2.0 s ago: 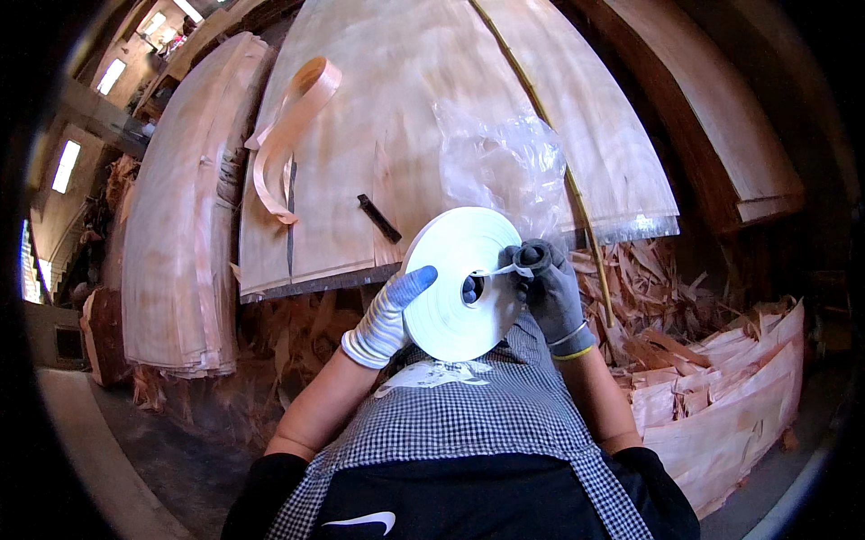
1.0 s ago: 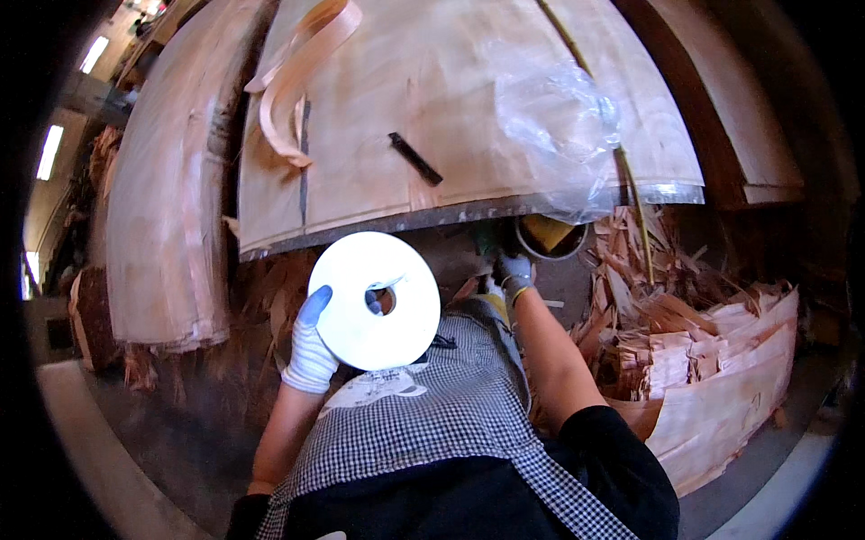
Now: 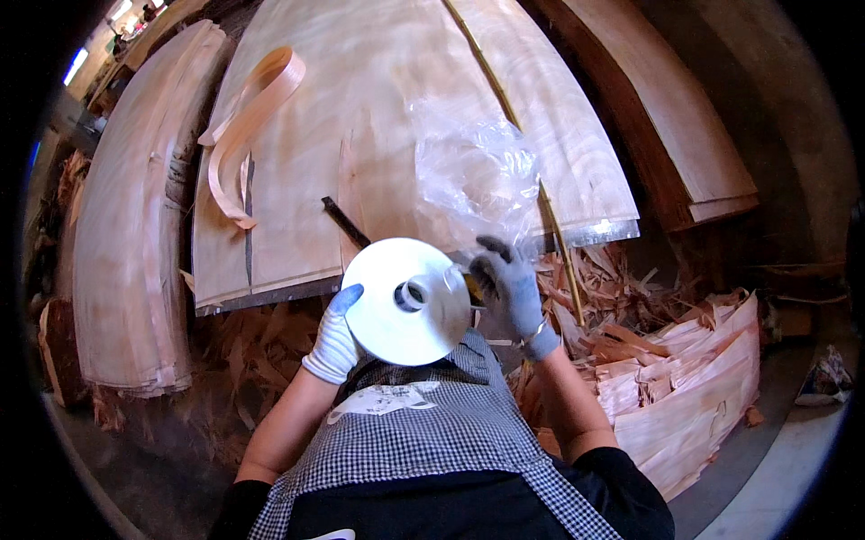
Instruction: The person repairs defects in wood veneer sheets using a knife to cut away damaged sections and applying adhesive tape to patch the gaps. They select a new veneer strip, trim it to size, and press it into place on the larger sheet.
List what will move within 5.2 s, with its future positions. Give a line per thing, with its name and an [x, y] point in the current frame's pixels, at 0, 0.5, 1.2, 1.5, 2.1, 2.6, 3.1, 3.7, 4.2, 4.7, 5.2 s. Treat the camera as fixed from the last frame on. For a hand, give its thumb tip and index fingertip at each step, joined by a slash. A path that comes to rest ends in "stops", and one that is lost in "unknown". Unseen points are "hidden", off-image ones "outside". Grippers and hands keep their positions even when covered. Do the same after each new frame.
white tape roll: [406, 301] [474, 213] [484, 178] [498, 170] [499, 193] [499, 193] [492, 209] stops
clear plastic bag: [476, 175] [482, 167] [484, 202] [497, 201] [499, 219] [485, 234] [490, 234] [484, 229] [489, 248] [488, 245] [488, 239]
left hand: [359, 287]/[382, 276] [436, 202]/[452, 202] [456, 183]/[461, 179] [473, 174]/[485, 175] [500, 234]/[473, 211] [467, 234]/[465, 224] [468, 296]/[472, 267] [471, 307]/[451, 251] [480, 240]/[484, 193] [469, 225]/[486, 189] [440, 271]/[425, 267]
right hand: [477, 275]/[478, 256] [521, 213]/[539, 202] [531, 223]/[552, 199] [528, 213]/[525, 213] [524, 233]/[521, 233] [521, 242]/[528, 249] [509, 244]/[504, 225] [513, 223]/[515, 219] [525, 240]/[529, 227] [521, 244]/[535, 223] [521, 223]/[524, 221]

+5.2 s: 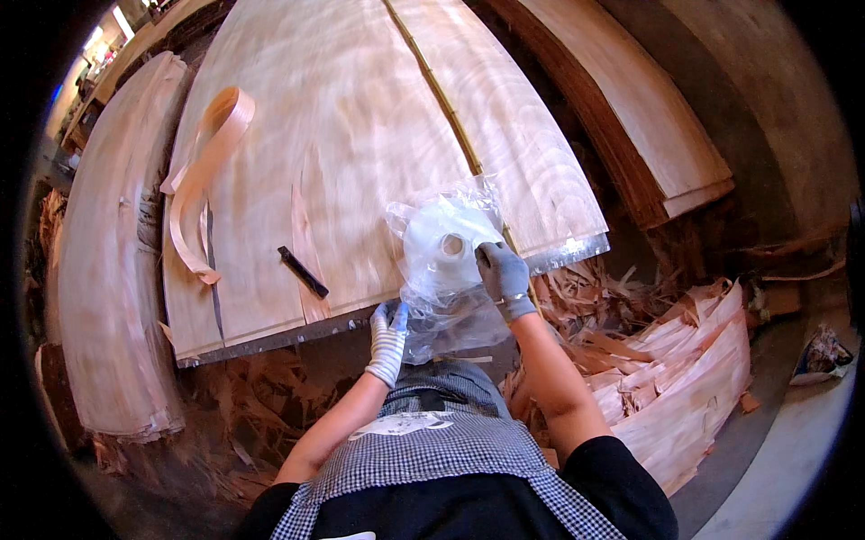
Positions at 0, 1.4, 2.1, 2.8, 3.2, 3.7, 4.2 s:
white tape roll: [451, 246] [412, 281] [409, 306] [410, 303] [406, 298] [409, 298] [398, 318]
clear plastic bag: [450, 270] [412, 296] [404, 324] [410, 324] [394, 310] [399, 303] [394, 313]
left hand: [403, 308]/[389, 303] [372, 340]/[379, 316] [361, 344]/[378, 335] [387, 361]/[389, 330] [367, 333]/[377, 322] [388, 349]/[363, 318] [371, 339]/[372, 329]
right hand: [481, 254]/[484, 251] [497, 245]/[521, 211] [579, 273]/[584, 264] [433, 375]/[426, 351] [387, 357]/[382, 330] [417, 337]/[414, 325] [431, 337]/[426, 333]

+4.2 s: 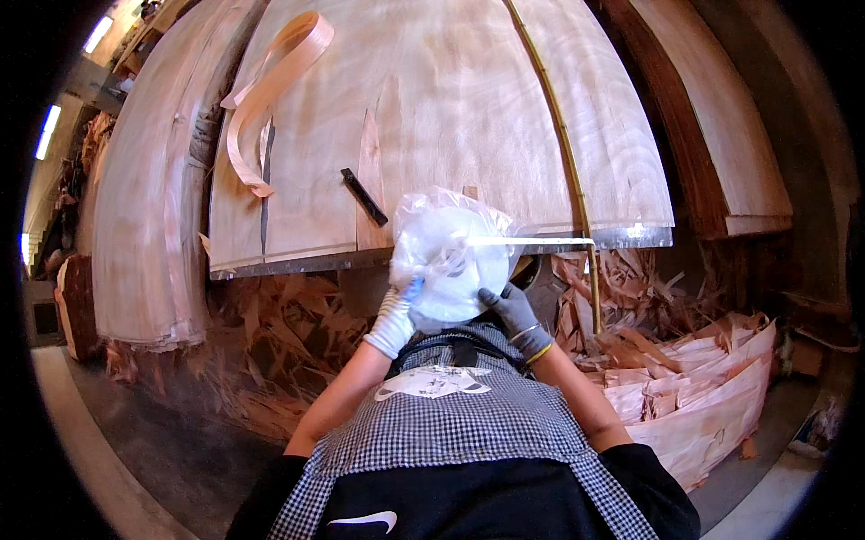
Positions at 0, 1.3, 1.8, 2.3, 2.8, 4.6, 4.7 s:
white tape roll: [454, 263] [373, 319] [384, 289] [384, 291] [362, 282] stops
clear plastic bag: [451, 256] [379, 316] [389, 293] [388, 293] [365, 288] stops
left hand: [422, 279]/[423, 269] [348, 311]/[357, 296] [369, 267]/[369, 255] [376, 315]/[369, 297] [414, 326]/[426, 328] [446, 201]/[450, 198] [427, 178]/[431, 174]
right hand: [483, 290]/[479, 285] [436, 370]/[438, 361] [417, 307]/[422, 292] [407, 311]/[411, 313] [437, 358]/[438, 353] [579, 185]/[577, 183] [577, 171]/[575, 169]

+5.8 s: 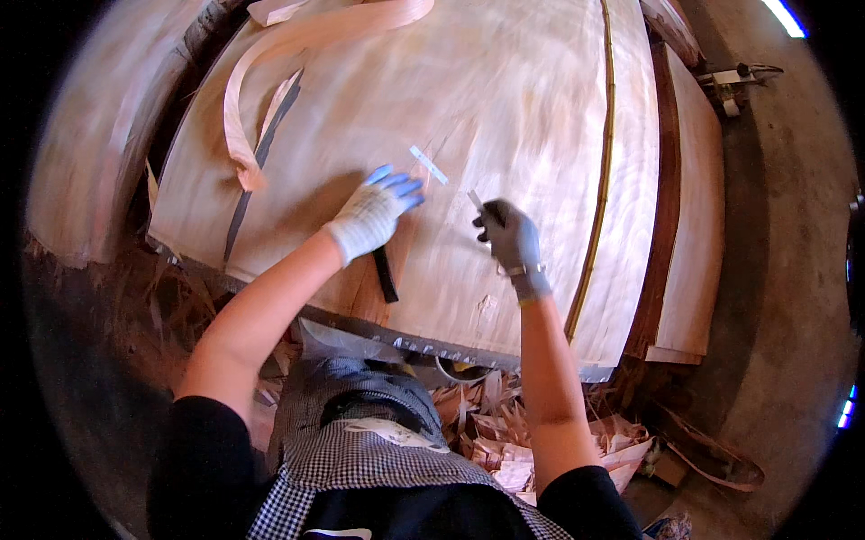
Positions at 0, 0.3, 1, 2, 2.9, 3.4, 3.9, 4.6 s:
black knife: [383, 267] [383, 267] [383, 267] [383, 267] [440, 364] hidden hidden [239, 358]
long curled veneer strip: [297, 36] [297, 36] [297, 36] [297, 36] [338, 90] [329, 136] [318, 130] [306, 111]
short white tape strip: hidden hidden [386, 327] [371, 302] stops
left hand: [399, 205]/[417, 201] [365, 222]/[379, 212] [376, 317]/[376, 289] [422, 165]/[424, 147] [297, 285]/[310, 270] [310, 341]/[304, 314] [247, 265]/[263, 242] [298, 235]/[314, 221]
right hand: [483, 215]/[482, 213] [429, 308]/[427, 309] [406, 300]/[420, 296] [455, 170]/[473, 180] [421, 363]/[408, 349] outside unknown

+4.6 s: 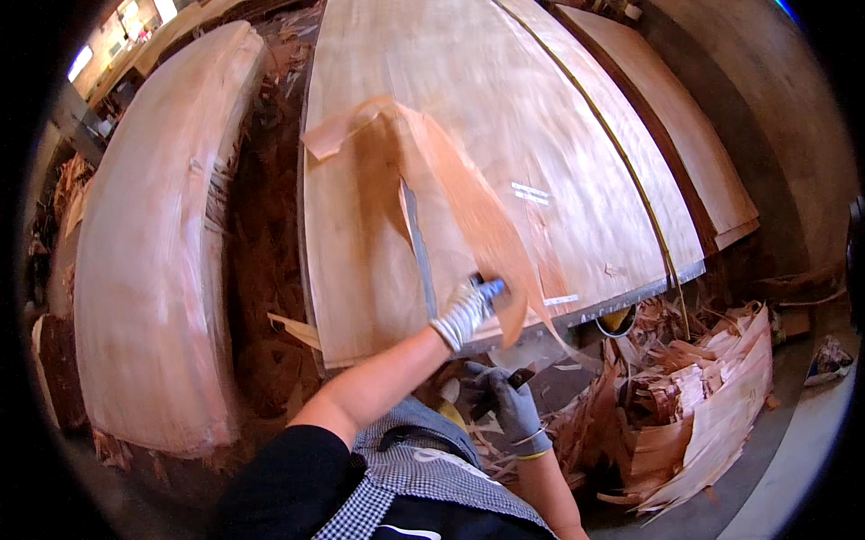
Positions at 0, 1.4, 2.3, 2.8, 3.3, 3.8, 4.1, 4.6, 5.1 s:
black knife: [506, 389] [454, 383] [436, 383] [454, 356] [452, 345] [420, 241] [409, 182] [418, 316] [445, 295]
long curled veneer strip: [466, 196] [408, 200] [414, 223] [419, 233] [412, 199] [398, 174] [395, 169] [408, 206] [404, 194]
left hand: [497, 282]/[498, 269] [403, 152]/[402, 154] [431, 337]/[459, 339] [432, 350]/[458, 348] [435, 332]/[462, 325] [397, 171]/[408, 152] [400, 172]/[413, 157] [402, 189]/[410, 150] [402, 192]/[409, 152]
right hand: [495, 373]/[476, 372] [452, 372]/[455, 368] [433, 380]/[442, 377] [443, 360]/[445, 369] [441, 341]/[442, 347] [417, 249]/[426, 252] [407, 195]/[412, 196] [421, 336]/[425, 334] [444, 309]/[451, 304]

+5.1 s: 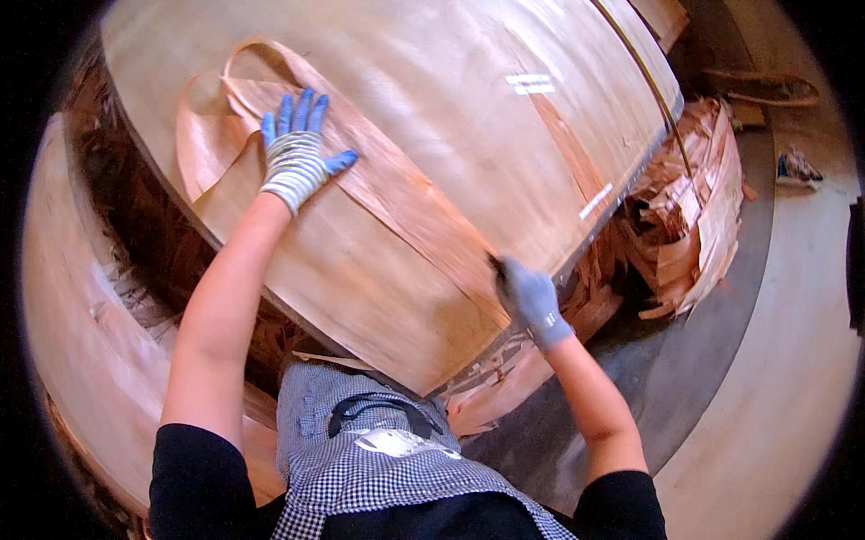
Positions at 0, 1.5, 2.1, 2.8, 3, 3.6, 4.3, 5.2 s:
black knife: [497, 266] [536, 293] [590, 415] [562, 371] [544, 331] [544, 302] [535, 280] [528, 267]
long curled veneer strip: [372, 173] [368, 165] [328, 134] [272, 109] [192, 155] hidden hidden hidden
tapered veneer patch: hidden [449, 238] [596, 325] [526, 253] [480, 250] [454, 255] [443, 232] [437, 228]
left hand: [348, 155]/[322, 96] [344, 147]/[320, 92] [433, 205]/[429, 205] [296, 116]/[303, 109] [153, 208]/[147, 193] [401, 241]/[422, 204] [388, 218]/[395, 175] [382, 215]/[393, 176]
right hand: [498, 274]/[499, 263] [529, 306]/[536, 296] [577, 406]/[576, 404] [548, 374]/[550, 369] [533, 342]/[536, 331] [530, 321]/[532, 318] [522, 299]/[525, 292] [518, 280]/[522, 268]

